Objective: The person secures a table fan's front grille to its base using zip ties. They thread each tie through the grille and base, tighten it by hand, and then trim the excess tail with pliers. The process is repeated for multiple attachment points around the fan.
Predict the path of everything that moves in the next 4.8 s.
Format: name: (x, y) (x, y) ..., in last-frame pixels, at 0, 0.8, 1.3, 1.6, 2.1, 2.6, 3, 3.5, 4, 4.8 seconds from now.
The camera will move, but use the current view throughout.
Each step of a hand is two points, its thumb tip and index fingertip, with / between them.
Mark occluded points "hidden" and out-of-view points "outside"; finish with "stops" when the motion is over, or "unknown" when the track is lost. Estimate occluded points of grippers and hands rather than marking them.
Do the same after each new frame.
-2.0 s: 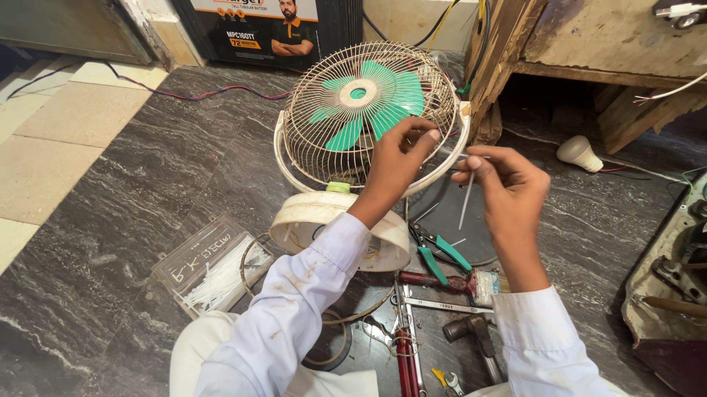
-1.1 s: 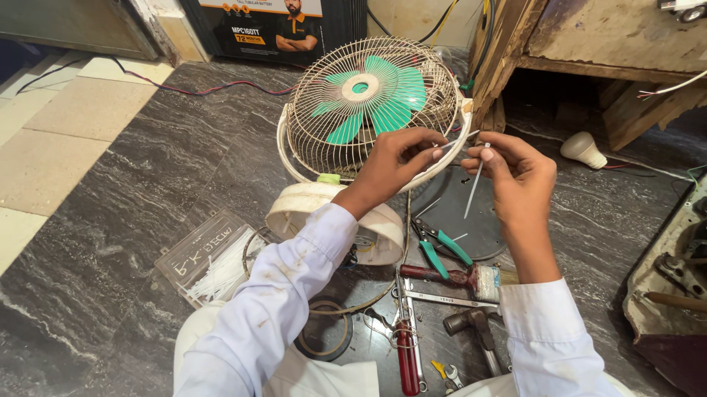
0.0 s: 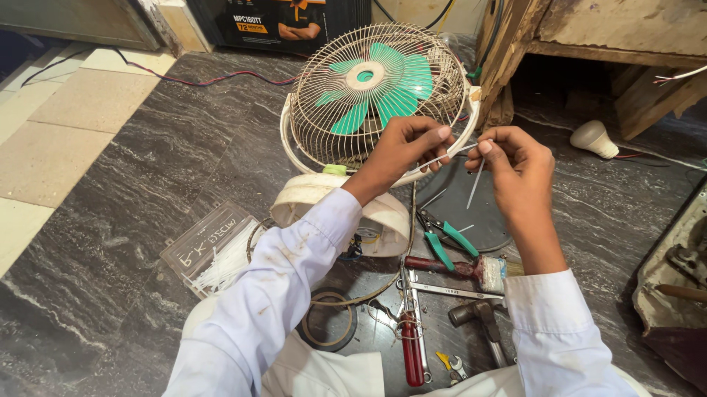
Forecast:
white zip tie: (476, 183) (478, 183) (485, 186) (487, 193) (490, 198) (482, 148) (483, 147) (483, 181) (481, 176) (477, 190)
white zip tie: (444, 157) (445, 160) (439, 165) (436, 175) (434, 186) (464, 154) stops
left hand: (445, 131)/(451, 143) (456, 146)/(464, 147) (455, 149)/(460, 155) (459, 157)/(465, 157) (459, 166)/(462, 164) (452, 156)/(462, 152) (452, 151)/(458, 145) (454, 150)/(460, 144) (458, 155)/(465, 149) (460, 155)/(463, 152)
right hand: (482, 142)/(478, 140) (472, 146)/(474, 137) (476, 147)/(473, 142) (476, 148)/(473, 148) (474, 153)/(471, 150) (483, 151)/(478, 136) (483, 148)/(479, 139) (479, 149)/(472, 143) (481, 148)/(477, 142) (470, 156)/(472, 147)

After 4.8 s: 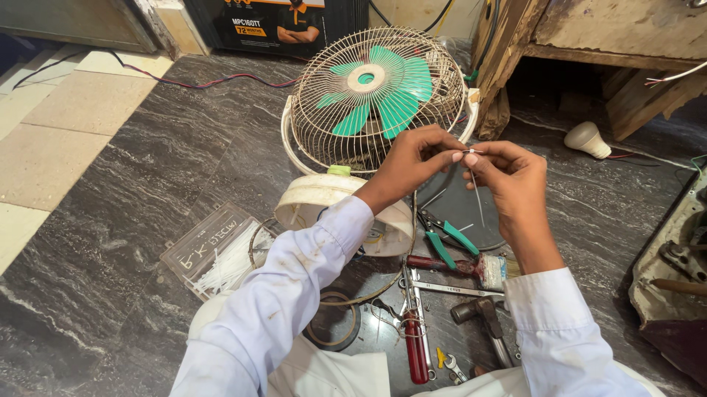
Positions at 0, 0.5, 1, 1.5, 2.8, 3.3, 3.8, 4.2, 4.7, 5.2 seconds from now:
white table fan with green blades: (369, 135) (369, 135) (369, 135) (369, 135) (369, 135) (369, 135) (369, 135) (369, 135) (360, 129) (348, 131)
white zip tie: (476, 191) (483, 187) (475, 192) (486, 178) (463, 200) (458, 194) (468, 210) (467, 206) (432, 191) (433, 191)
white zip tie: (463, 152) (466, 151) (461, 156) (466, 156) (457, 161) (452, 157) (436, 180) (437, 176) (418, 159) (416, 171)
left hand: (459, 157)/(462, 153) (459, 154)/(458, 154) (458, 159)/(457, 158) (463, 157)/(462, 157) (458, 152)/(459, 163) (451, 150)/(449, 159) (453, 168)/(451, 175) (447, 165)/(444, 173) (412, 151)/(411, 158) (402, 158)/(402, 157)
right hand: (469, 158)/(470, 149) (482, 149)/(478, 145) (471, 156)/(467, 151) (482, 151)/(473, 151) (473, 154)/(470, 154) (469, 158)/(468, 152) (462, 168)/(468, 168) (467, 162)/(467, 161) (434, 186)/(429, 184) (431, 185)/(430, 186)

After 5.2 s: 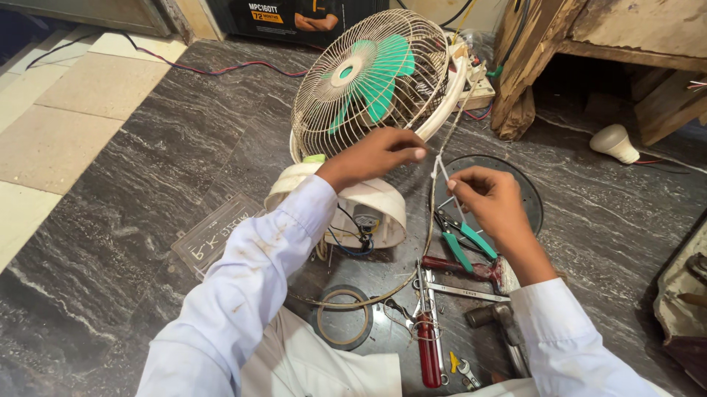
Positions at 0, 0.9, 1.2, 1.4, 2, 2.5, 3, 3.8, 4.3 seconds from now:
white zip tie: (452, 190) (439, 187) (451, 181) (451, 177) (442, 185) (461, 187) (515, 202) (441, 156) (436, 154)
white zip tie: (435, 168) (417, 171) (416, 169) (415, 168) (417, 175) (457, 150) (503, 166) (473, 140) (468, 163)
left hand: (421, 154)/(420, 153) (425, 158)/(424, 161) (426, 159)/(425, 161) (425, 156)/(424, 160) (428, 160)/(428, 161) (426, 124)/(428, 128) (413, 125)/(421, 116) (409, 150)/(407, 131) (409, 126)/(409, 147)
right hand: (450, 183)/(448, 184) (441, 185)/(440, 178) (455, 178)/(465, 166) (453, 176)/(456, 167) (443, 182)/(438, 179) (464, 172)/(456, 172) (516, 189)/(509, 189) (464, 149)/(456, 149) (452, 158)/(449, 155)

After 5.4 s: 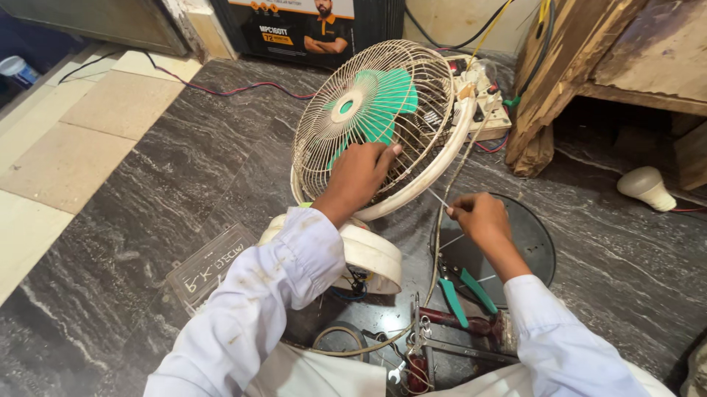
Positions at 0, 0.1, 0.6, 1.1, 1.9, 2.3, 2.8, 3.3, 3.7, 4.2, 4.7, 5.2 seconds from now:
white zip tie: (439, 198) (431, 201) (429, 203) (420, 202) hidden hidden hidden hidden (408, 186) (410, 179) (414, 179) (416, 180)
left hand: (398, 145)/(388, 162) (396, 147)/(387, 165) (394, 157)/(384, 172) (402, 168)/(390, 181) (389, 171)/(388, 174) (391, 174)/(391, 172) (401, 167)/(400, 164) (405, 166)/(402, 167) (409, 165)/(405, 164) (407, 174)/(409, 167) stops
right hand: (446, 208)/(450, 205) (441, 210)/(445, 206) (437, 211)/(440, 206) (426, 209)/(429, 205) (421, 207)/(422, 207) (416, 202)/(417, 200) (419, 206)/(412, 193) (416, 200)/(422, 199) (412, 196)/(415, 189) (410, 189)/(416, 186) (414, 186)/(418, 190) (417, 184)/(422, 183)

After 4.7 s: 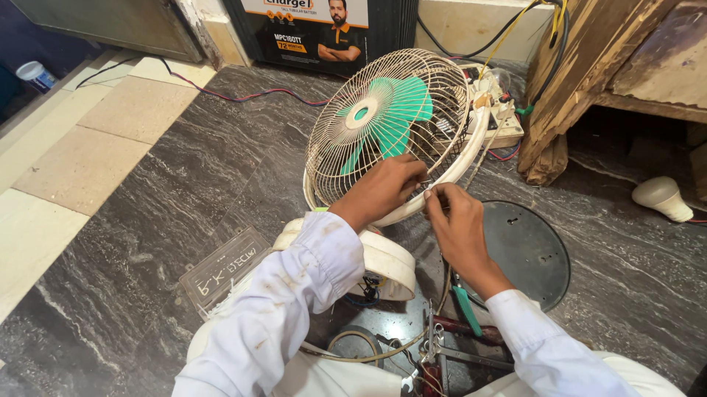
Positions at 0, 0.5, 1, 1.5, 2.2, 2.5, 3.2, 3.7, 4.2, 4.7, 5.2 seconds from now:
right hand: (427, 193)/(431, 197) (430, 192)/(434, 190) (431, 193)/(434, 189) (431, 193)/(433, 188) (430, 190)/(434, 187) (427, 188)/(434, 180) (431, 182)/(429, 178) (431, 181)/(428, 185) (435, 177)/(433, 181) (431, 176)/(426, 178) (426, 188)/(421, 181)

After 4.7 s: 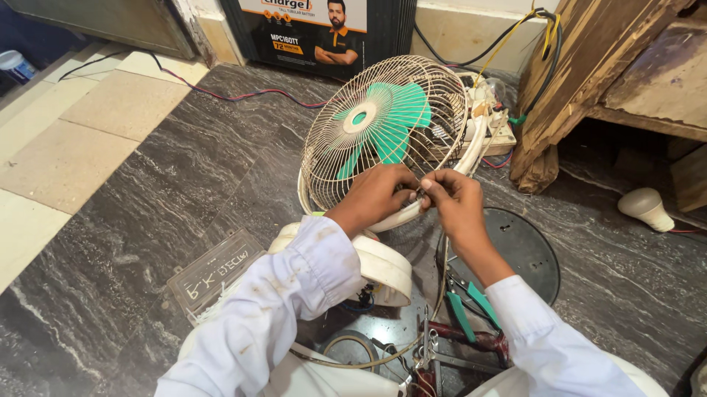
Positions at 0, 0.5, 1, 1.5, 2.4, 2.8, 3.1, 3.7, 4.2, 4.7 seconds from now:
left hand: (411, 195)/(415, 189) (407, 192)/(410, 185) (408, 192)/(409, 186) (425, 202)/(424, 194) (415, 205)/(414, 198) (423, 220)/(424, 215) (414, 215)/(416, 211) (406, 204)/(403, 200) stops
right hand: (425, 182)/(421, 183) (420, 193)/(415, 186) (419, 186)/(414, 189) (434, 190)/(429, 194) (427, 197)/(420, 197) (441, 216)/(433, 210) (438, 208)/(426, 206) (414, 208)/(413, 195) (410, 196)/(412, 192) (414, 197)/(413, 198)

